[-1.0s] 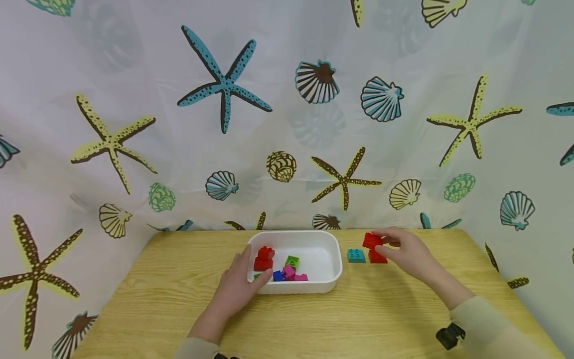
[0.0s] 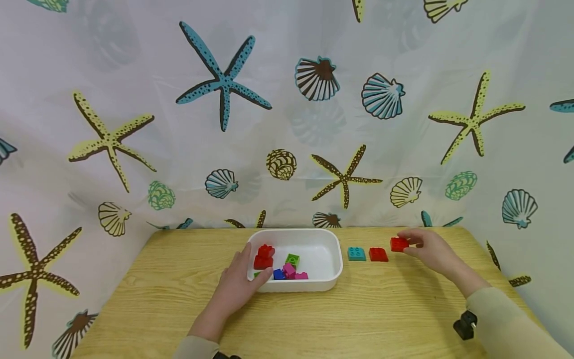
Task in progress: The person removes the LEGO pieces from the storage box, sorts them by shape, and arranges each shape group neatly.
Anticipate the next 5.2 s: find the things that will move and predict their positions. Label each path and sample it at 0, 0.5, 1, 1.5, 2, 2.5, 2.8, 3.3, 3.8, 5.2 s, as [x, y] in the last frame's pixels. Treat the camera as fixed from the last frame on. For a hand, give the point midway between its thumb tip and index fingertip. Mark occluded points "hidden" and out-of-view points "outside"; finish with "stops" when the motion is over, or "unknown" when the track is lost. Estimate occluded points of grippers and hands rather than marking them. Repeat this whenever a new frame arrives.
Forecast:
right hand: [373, 236] [376, 241] [376, 244] [375, 245] [376, 245] [376, 245] [373, 237] [348, 224] [319, 222] [261, 238]

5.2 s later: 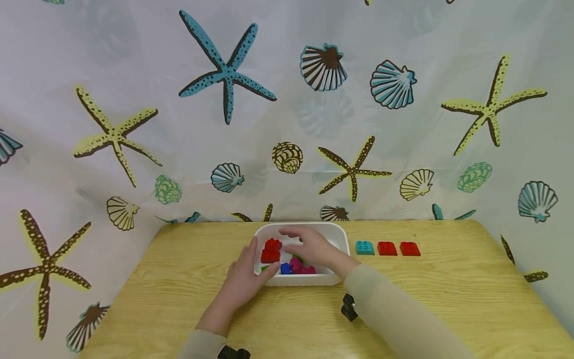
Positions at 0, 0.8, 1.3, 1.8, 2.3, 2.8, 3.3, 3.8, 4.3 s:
red LEGO brick: [273, 244] [273, 244] [274, 245] [275, 249] [276, 248] [277, 247] [286, 242] [294, 237] [304, 234]
right hand: [268, 233] [261, 237] [262, 239] [261, 239] [263, 242] [264, 241] [269, 235] [278, 230] [287, 228]

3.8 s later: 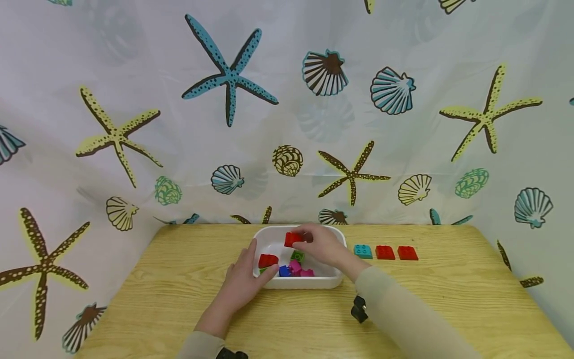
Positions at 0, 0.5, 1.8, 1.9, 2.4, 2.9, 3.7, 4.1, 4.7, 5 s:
red LEGO brick: [293, 239] [303, 236] [355, 235] [362, 233] [389, 233] [410, 234] [431, 242] [434, 246] [432, 251] [431, 252]
right hand: [277, 233] [286, 230] [333, 227] [338, 227] [364, 226] [381, 227] [401, 235] [405, 239] [404, 243] [403, 244]

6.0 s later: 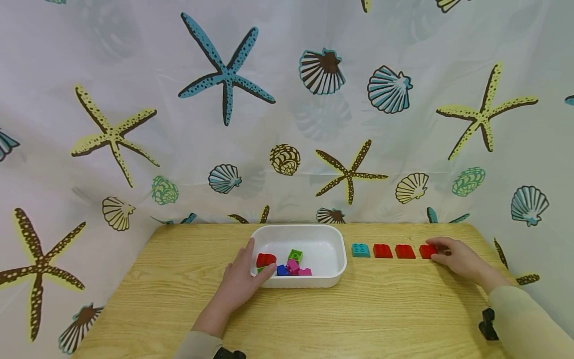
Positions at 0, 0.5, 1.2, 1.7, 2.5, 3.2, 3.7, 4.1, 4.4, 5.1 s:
right hand: [400, 242] [392, 229] [353, 220] [313, 223] [268, 235] [257, 240] [255, 246] [255, 248] stops

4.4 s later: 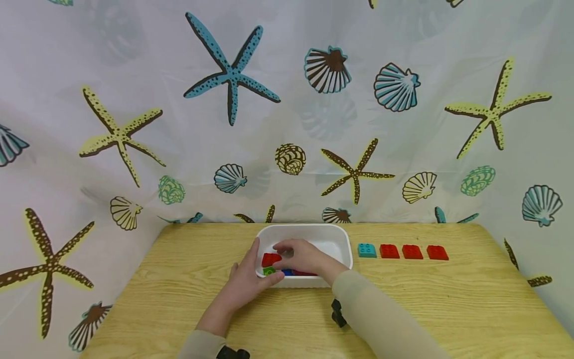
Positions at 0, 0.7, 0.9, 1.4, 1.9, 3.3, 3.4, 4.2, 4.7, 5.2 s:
red LEGO brick: [271, 259] [271, 259] [271, 259] [272, 258] [272, 258] [277, 251] [280, 249] [315, 234] [347, 238] [395, 234]
right hand: [260, 249] [259, 250] [260, 250] [262, 247] [260, 248] [265, 244] [267, 242] [300, 228] [330, 230] [373, 227]

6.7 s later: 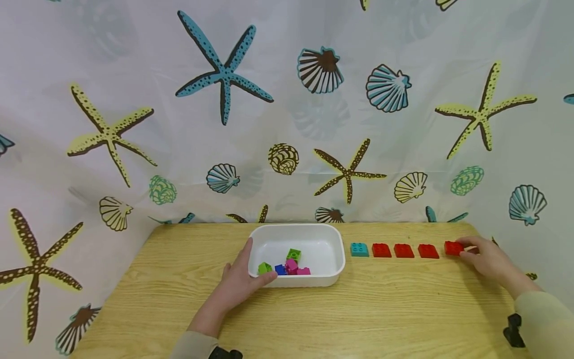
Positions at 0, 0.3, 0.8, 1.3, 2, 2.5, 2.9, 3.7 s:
right hand: [427, 239] [430, 242] [428, 243] [426, 243] [427, 238] [402, 225] [371, 221] [309, 228]

